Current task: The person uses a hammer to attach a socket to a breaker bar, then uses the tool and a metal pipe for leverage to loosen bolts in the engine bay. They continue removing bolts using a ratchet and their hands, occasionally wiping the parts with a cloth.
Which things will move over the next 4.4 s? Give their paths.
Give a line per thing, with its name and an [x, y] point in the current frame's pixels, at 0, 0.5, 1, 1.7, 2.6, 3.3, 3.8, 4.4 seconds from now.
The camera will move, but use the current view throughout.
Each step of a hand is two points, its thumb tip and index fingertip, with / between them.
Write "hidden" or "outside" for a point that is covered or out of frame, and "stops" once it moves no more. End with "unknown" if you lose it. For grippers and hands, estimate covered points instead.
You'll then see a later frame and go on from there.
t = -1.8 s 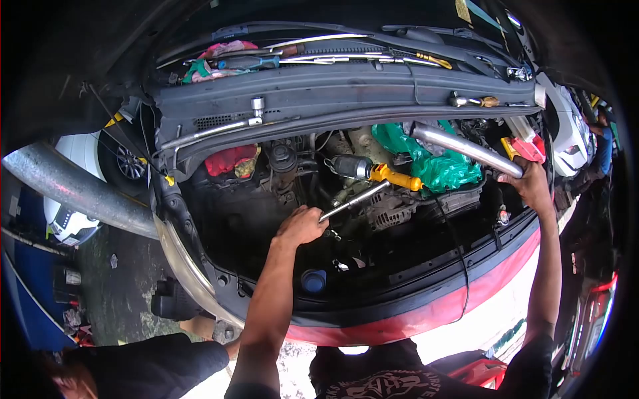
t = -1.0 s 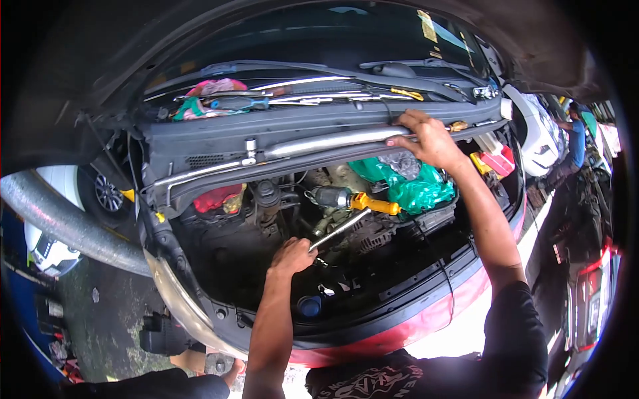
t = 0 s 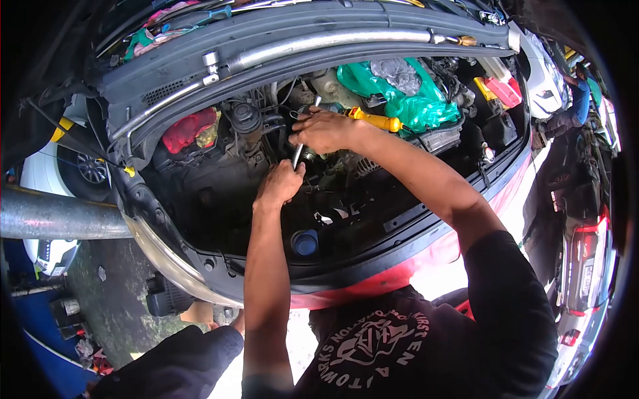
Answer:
chrome ratchet wrench: [304, 138] [308, 149] [327, 137] [340, 133] [337, 132] [363, 147] [242, 104] [162, 101]
left hand: [305, 166]/[293, 183] [280, 188]/[278, 186] [319, 181]/[313, 172] [319, 176]/[315, 166] [321, 172]/[315, 166] [315, 173]/[311, 170] [305, 186]/[300, 181] [310, 175]/[309, 177]
right hand: [307, 148]/[296, 142] [314, 147]/[302, 146] [288, 186]/[303, 172] [290, 178]/[307, 166] [290, 181]/[305, 169] [271, 154]/[305, 136] [157, 136]/[143, 119] [140, 111]/[107, 114]

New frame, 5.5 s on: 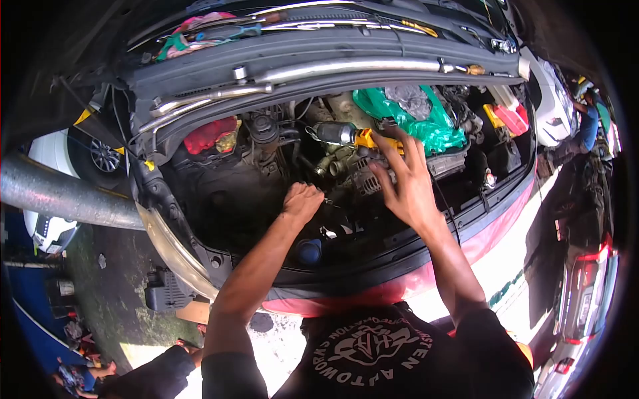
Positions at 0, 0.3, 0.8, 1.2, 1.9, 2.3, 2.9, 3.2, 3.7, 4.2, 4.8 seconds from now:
right hand: [377, 168]/[376, 139] [412, 242]/[415, 226] [414, 244]/[417, 228] [414, 242]/[414, 228] [417, 246]/[413, 232] [417, 243]/[420, 228] [418, 243]/[425, 228] [419, 244]/[423, 225] stops

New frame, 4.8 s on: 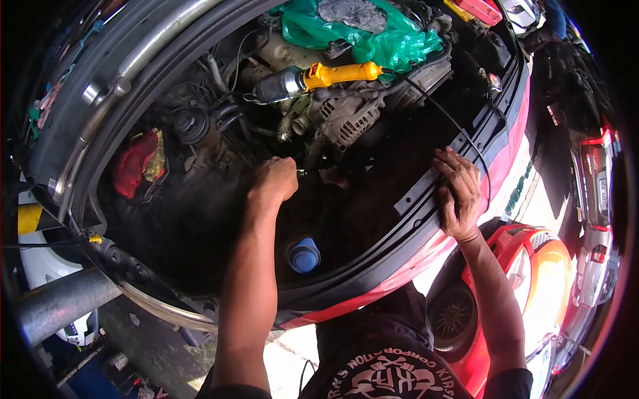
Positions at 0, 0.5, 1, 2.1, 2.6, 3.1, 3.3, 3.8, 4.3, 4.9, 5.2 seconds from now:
socket with long extension bar: [302, 173] [306, 169] [299, 168] [299, 170] [304, 173] [305, 175] [307, 169] [305, 171] [316, 172] [290, 184] [282, 188]
left hand: [287, 178]/[286, 178] [289, 173]/[288, 170] [279, 182]/[276, 170] [285, 186]/[272, 178] [281, 186]/[273, 185] [279, 185]/[273, 185] [288, 183]/[277, 179] [286, 188]/[276, 178] [311, 176]/[295, 184] [310, 174]/[310, 173] [307, 178]/[305, 178]

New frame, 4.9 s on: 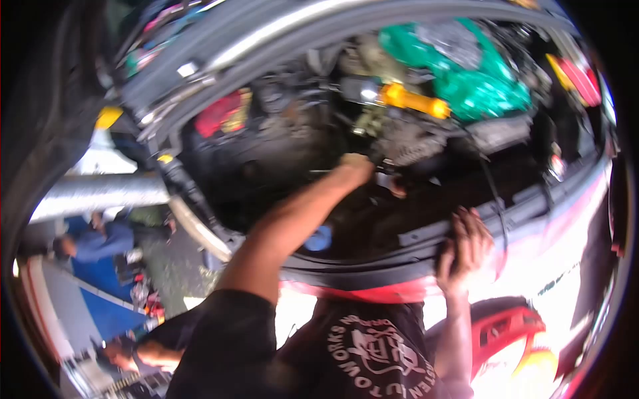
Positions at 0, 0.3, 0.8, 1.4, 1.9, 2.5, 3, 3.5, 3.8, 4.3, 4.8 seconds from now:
socket with long extension bar: [345, 175] [338, 175] [324, 180] hidden hidden [342, 186] [333, 191] [308, 191] [286, 203] [237, 249] [219, 258]
left hand: [364, 174]/[364, 174] [363, 176]/[361, 175] [372, 172]/[372, 168] [382, 164]/[383, 159] [379, 174]/[383, 169] [350, 191]/[370, 170] [342, 197]/[357, 170] [318, 195]/[327, 163] [301, 200]/[302, 164] [247, 222]/[237, 192] [213, 229]/[215, 208]
right hand: [453, 242]/[458, 216] [455, 240]/[461, 217] [456, 241]/[462, 217] [455, 241]/[463, 217] [454, 243]/[463, 218] [454, 242]/[461, 218] [456, 242]/[462, 219] [455, 242]/[459, 219] [452, 242]/[456, 220] [362, 216]/[361, 196] [220, 130]/[217, 115]

